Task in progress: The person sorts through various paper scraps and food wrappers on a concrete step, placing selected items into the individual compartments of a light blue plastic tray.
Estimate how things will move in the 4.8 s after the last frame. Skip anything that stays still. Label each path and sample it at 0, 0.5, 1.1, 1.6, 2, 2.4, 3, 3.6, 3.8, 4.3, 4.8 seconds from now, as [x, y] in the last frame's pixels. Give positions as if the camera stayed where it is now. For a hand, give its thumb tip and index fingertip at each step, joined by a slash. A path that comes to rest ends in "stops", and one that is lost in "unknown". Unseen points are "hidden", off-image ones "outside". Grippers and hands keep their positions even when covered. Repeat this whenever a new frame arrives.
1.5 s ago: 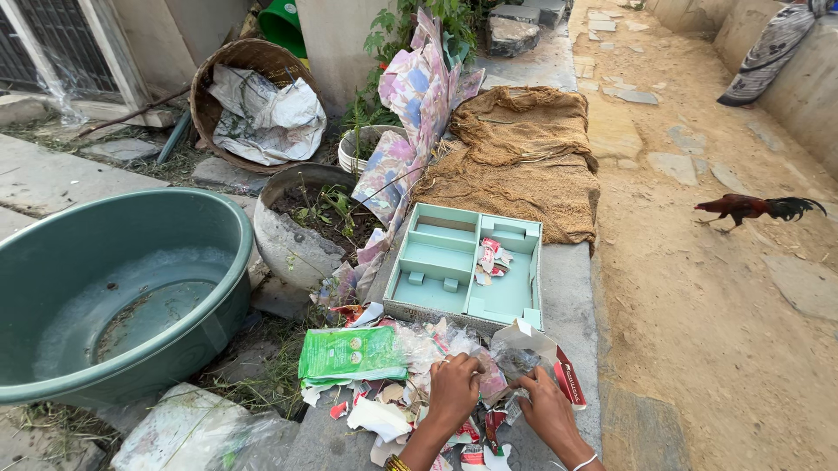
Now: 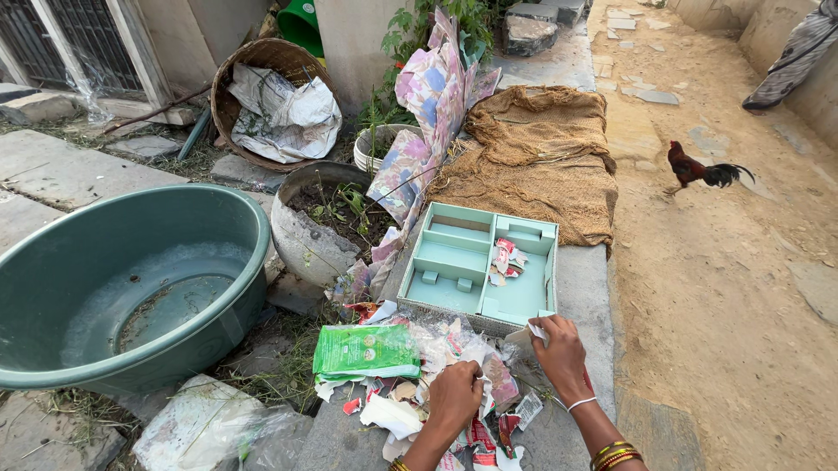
red and white cardboard packaging piece: [522, 341] [521, 348] [512, 391] [507, 372] [507, 345] [506, 329] [506, 327] [507, 316] [492, 305] [488, 300] [438, 305]
small torn cardboard scrap: hidden hidden hidden hidden [523, 293] [519, 260] [522, 255] hidden hidden hidden hidden
left hand: [481, 381]/[476, 377] [511, 364]/[496, 331] [509, 348]/[503, 344] [508, 333]/[504, 335] [508, 313]/[504, 316] [498, 299]/[498, 295] [494, 294]/[489, 292] [489, 292]/[483, 287] [475, 285]/[473, 285] [464, 275]/[455, 255] [506, 296]/[495, 289]
right hand: [534, 336]/[533, 323] [528, 331]/[527, 326] [510, 340]/[513, 344] [509, 323]/[513, 333] [512, 292]/[511, 298] [520, 264]/[518, 263] [530, 250]/[527, 248] [514, 315]/[513, 296] [528, 335]/[516, 295] [510, 288]/[509, 287] [508, 288]/[510, 288]

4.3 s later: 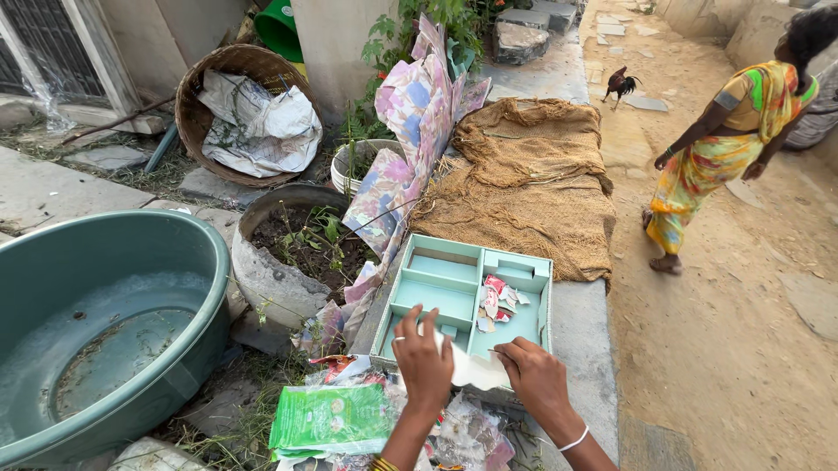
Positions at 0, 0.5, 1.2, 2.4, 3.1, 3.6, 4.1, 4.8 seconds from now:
red and white cardboard packaging piece: [474, 369] [416, 372] [428, 384] [477, 393] [481, 385] [487, 382] [487, 380] [487, 374]
left hand: [446, 339]/[435, 315] [495, 361]/[482, 350] [507, 357]/[498, 358] [500, 348]/[500, 362] [488, 344]/[495, 357] [493, 348]/[495, 359] [491, 350]/[490, 358] [487, 344]/[482, 352]

